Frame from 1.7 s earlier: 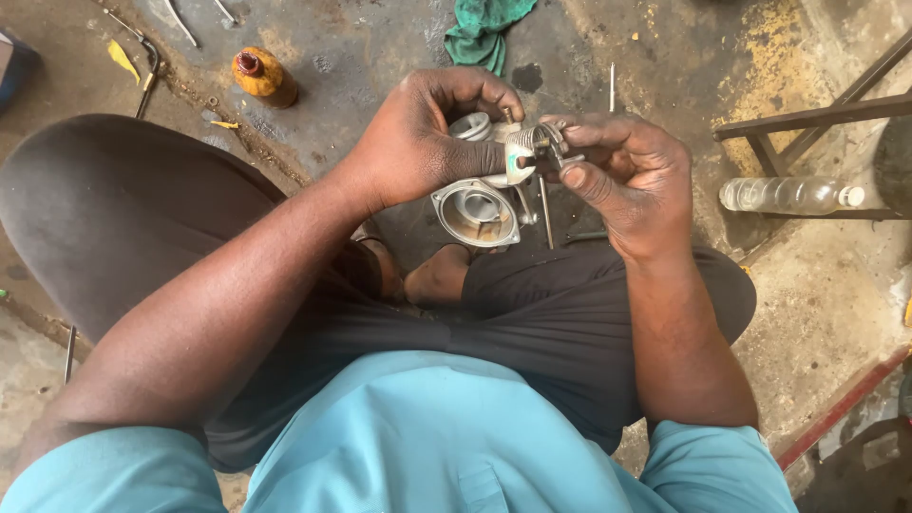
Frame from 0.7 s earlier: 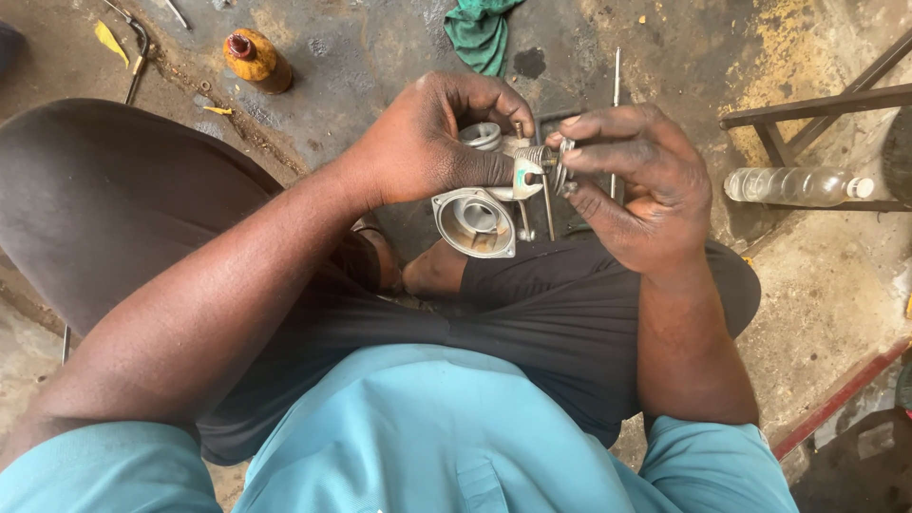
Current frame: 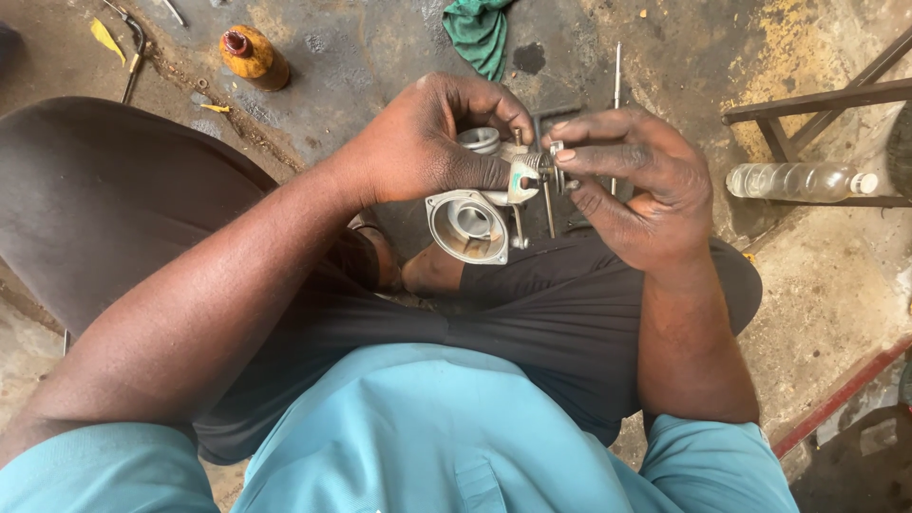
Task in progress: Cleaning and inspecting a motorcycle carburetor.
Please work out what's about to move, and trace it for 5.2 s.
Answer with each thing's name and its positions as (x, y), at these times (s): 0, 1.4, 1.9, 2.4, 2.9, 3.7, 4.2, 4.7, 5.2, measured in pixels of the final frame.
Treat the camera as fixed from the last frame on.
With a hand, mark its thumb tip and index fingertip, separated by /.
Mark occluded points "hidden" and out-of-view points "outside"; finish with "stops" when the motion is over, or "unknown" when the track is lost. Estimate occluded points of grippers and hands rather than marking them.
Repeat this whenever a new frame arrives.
small metal throttle cable pulley: (560, 167) (567, 155) (589, 138) (555, 169) (559, 168) (560, 156) (559, 166) stops
left hand: (519, 187)/(528, 144) (516, 173)/(527, 137) (500, 158)/(526, 131) (510, 165)/(530, 149) (519, 170)/(529, 154) (522, 188)/(510, 128) (514, 180)/(512, 125) (510, 185)/(507, 127) (516, 186)/(515, 136)
right hand: (559, 188)/(568, 163) (551, 186)/(567, 133) (575, 165)/(597, 121) (550, 193)/(566, 141) (551, 187)/(566, 144) (551, 185)/(560, 124) (558, 203)/(558, 131) (549, 208)/(549, 125) (540, 223)/(548, 120)

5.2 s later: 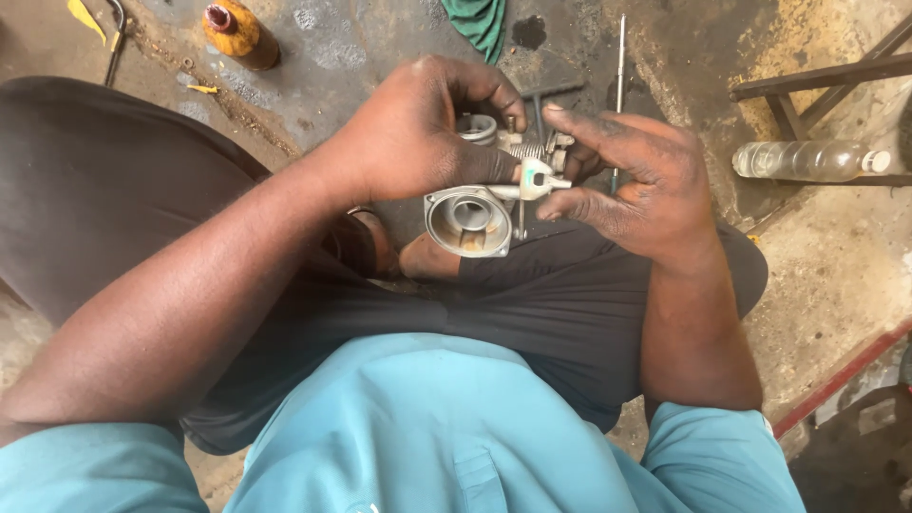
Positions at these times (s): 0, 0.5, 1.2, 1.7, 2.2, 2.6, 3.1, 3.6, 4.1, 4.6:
silver metal carburetor body: (482, 190) (477, 193) (442, 177) (424, 168) (432, 171) (438, 171) (445, 164) (456, 160) (461, 160) (456, 154)
small metal throttle cable pulley: (559, 154) (557, 160) (513, 153) (489, 149) (495, 149) (505, 146) (519, 133) (529, 117) stops
left hand: (518, 177)/(518, 125) (519, 167)/(526, 136) (473, 153)/(508, 131) (457, 127)/(494, 124) (457, 135)/(495, 127) (452, 136)/(504, 120) (476, 122)/(516, 113) (497, 112)/(516, 105) (504, 112)/(509, 114) (493, 107)/(512, 108)
right hand: (543, 215)/(553, 108) (540, 200)/(554, 104) (491, 213)/(507, 114) (473, 203)/(502, 99) (486, 193)/(506, 104) (499, 180)/(515, 105) (508, 165)/(528, 101) (519, 135)/(538, 98) (532, 135)/(536, 111) (534, 159)/(545, 79)

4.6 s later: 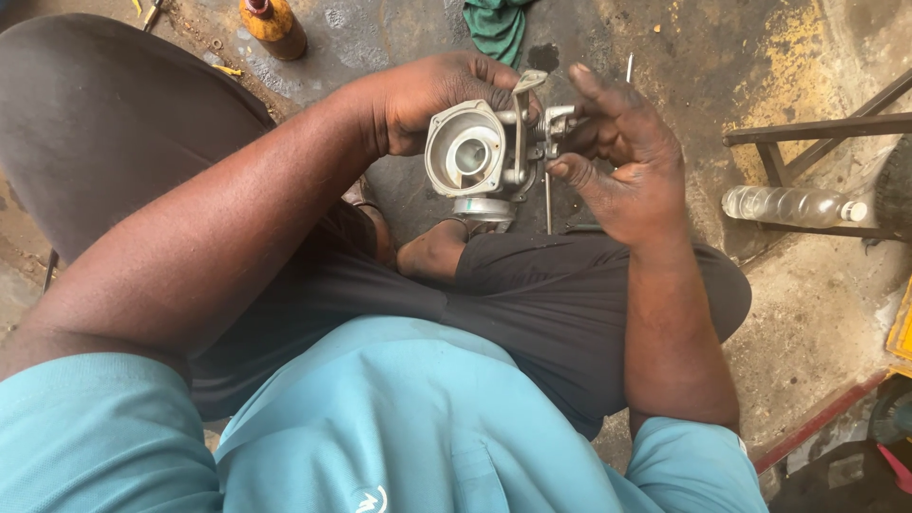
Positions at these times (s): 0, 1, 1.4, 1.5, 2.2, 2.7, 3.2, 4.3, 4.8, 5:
silver metal carburetor body: (477, 154) (486, 153) (490, 152) (489, 150) (495, 156) (498, 160) (510, 164) (556, 157) (564, 163) (566, 166)
small metal throttle cable pulley: (554, 128) (559, 118) (564, 113) (563, 112) (562, 118) (564, 131) (556, 126) (614, 145) (628, 140) (635, 143)
left hand: (519, 114)/(536, 119) (524, 109)/(532, 120) (528, 105)/(538, 112) (528, 105)/(539, 112) (534, 118)/(529, 113) (536, 119)/(530, 117) (543, 128)/(522, 110) (549, 206)/(593, 57) (548, 207)/(622, 59) (545, 211)/(628, 75)
right hand: (552, 167)/(573, 93) (543, 141)/(566, 128) (551, 145)/(570, 118) (552, 146)/(571, 115) (545, 151)/(563, 102) (543, 158)/(565, 104) (553, 158)/(569, 94) (593, 170)/(600, 123) (605, 169)/(627, 130) (615, 170)/(640, 133)

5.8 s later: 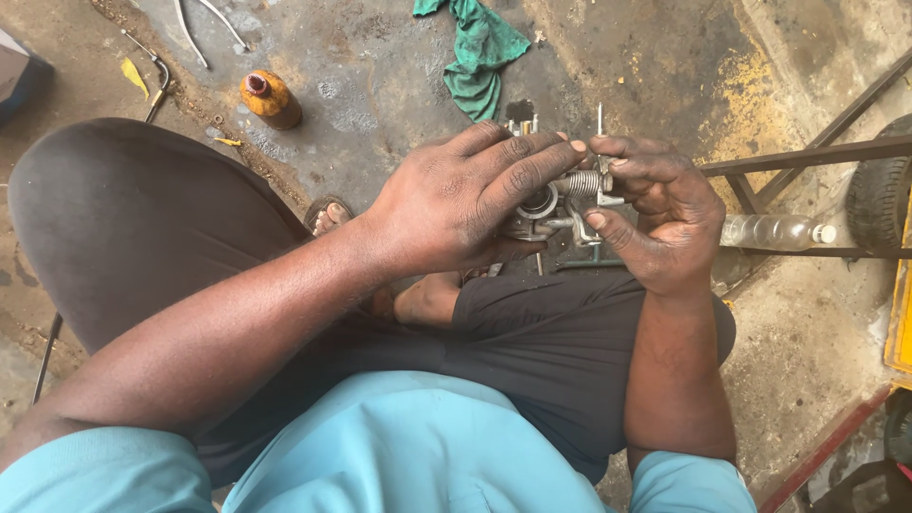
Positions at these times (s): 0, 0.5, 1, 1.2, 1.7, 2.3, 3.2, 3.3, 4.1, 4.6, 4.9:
silver metal carburetor body: (539, 211) (535, 207) (525, 212) (525, 218) (506, 215) (503, 208) (499, 205) (499, 205) (491, 206) (484, 207) (483, 206)
small metal throttle cable pulley: (606, 182) (600, 185) (596, 186) (591, 188) (586, 179) (598, 175) (581, 182) stops
left hand: (531, 254)/(576, 145) (534, 252)/(579, 193) (530, 253)/(552, 184) (529, 247)/(546, 182) (519, 182)/(539, 169) (512, 169)/(533, 162) (508, 160)/(532, 161) (509, 161)/(531, 160) (498, 165)/(522, 161) (488, 161)/(513, 154) (487, 161)/(513, 153)
right hand: (589, 213)/(620, 166) (593, 217)/(618, 167) (579, 219)/(603, 172) (578, 220)/(597, 173) (576, 209)/(594, 159) (589, 199)/(609, 145) (576, 207)/(590, 162) (575, 207)/(590, 159) (565, 204)/(579, 166) (572, 209)/(585, 167) (571, 218)/(586, 159)

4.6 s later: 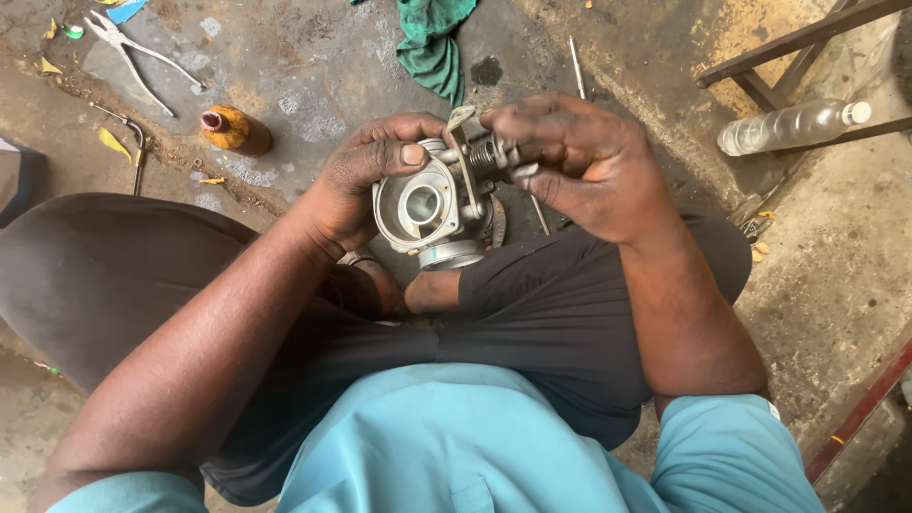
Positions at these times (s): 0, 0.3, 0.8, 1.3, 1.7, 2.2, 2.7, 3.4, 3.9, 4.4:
small metal throttle cable pulley: (510, 155) (511, 155) (514, 173) (516, 170) (512, 166) (509, 155) (513, 150) (515, 163) stops
left hand: (417, 155)/(452, 139) (417, 156)/(452, 137) (421, 171)/(459, 148) (419, 171)/(458, 145) (420, 171)/(457, 149) (426, 174)/(460, 146) (431, 172)/(463, 147) (438, 180)/(469, 153) (433, 168)/(462, 148) (434, 162)/(460, 148)
right hand: (519, 181)/(511, 136) (520, 190)/(511, 127) (528, 189)/(554, 112) (524, 186)/(518, 126) (516, 192)/(512, 125) (511, 187)/(508, 126) (512, 183)/(516, 160) (519, 185)/(520, 180) (524, 163)/(528, 166) (518, 156)/(522, 139)

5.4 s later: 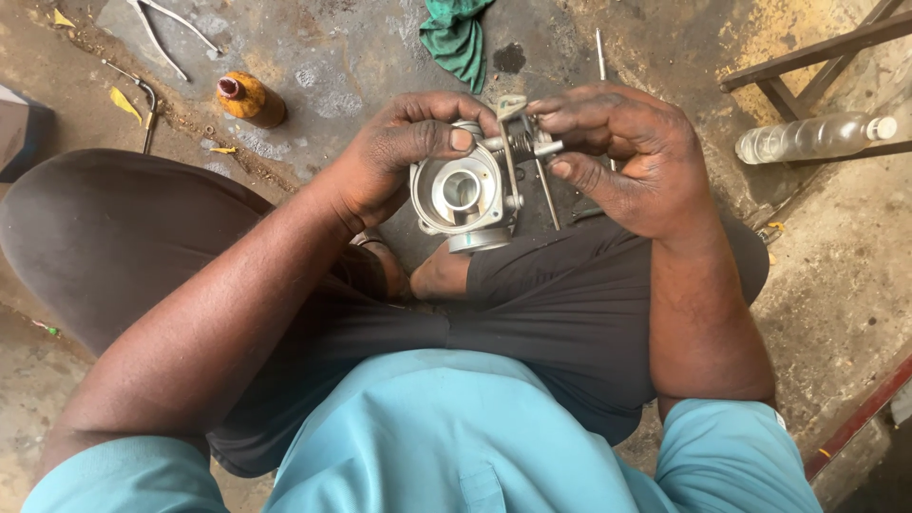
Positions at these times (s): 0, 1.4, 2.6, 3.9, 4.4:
silver metal carburetor body: (466, 187) (471, 208) (471, 193) (481, 180) (482, 181)
small metal throttle cable pulley: (540, 141) (541, 163) (539, 150) (558, 119) (570, 99)
left hand: (467, 142)/(493, 131) (484, 216)/(502, 152) (477, 161)/(495, 136) (490, 178)/(495, 125) (487, 169)/(493, 124)
right hand: (554, 168)/(551, 127) (538, 196)/(538, 136) (538, 175)/(539, 124) (556, 135)/(564, 102) (570, 115)/(589, 84)

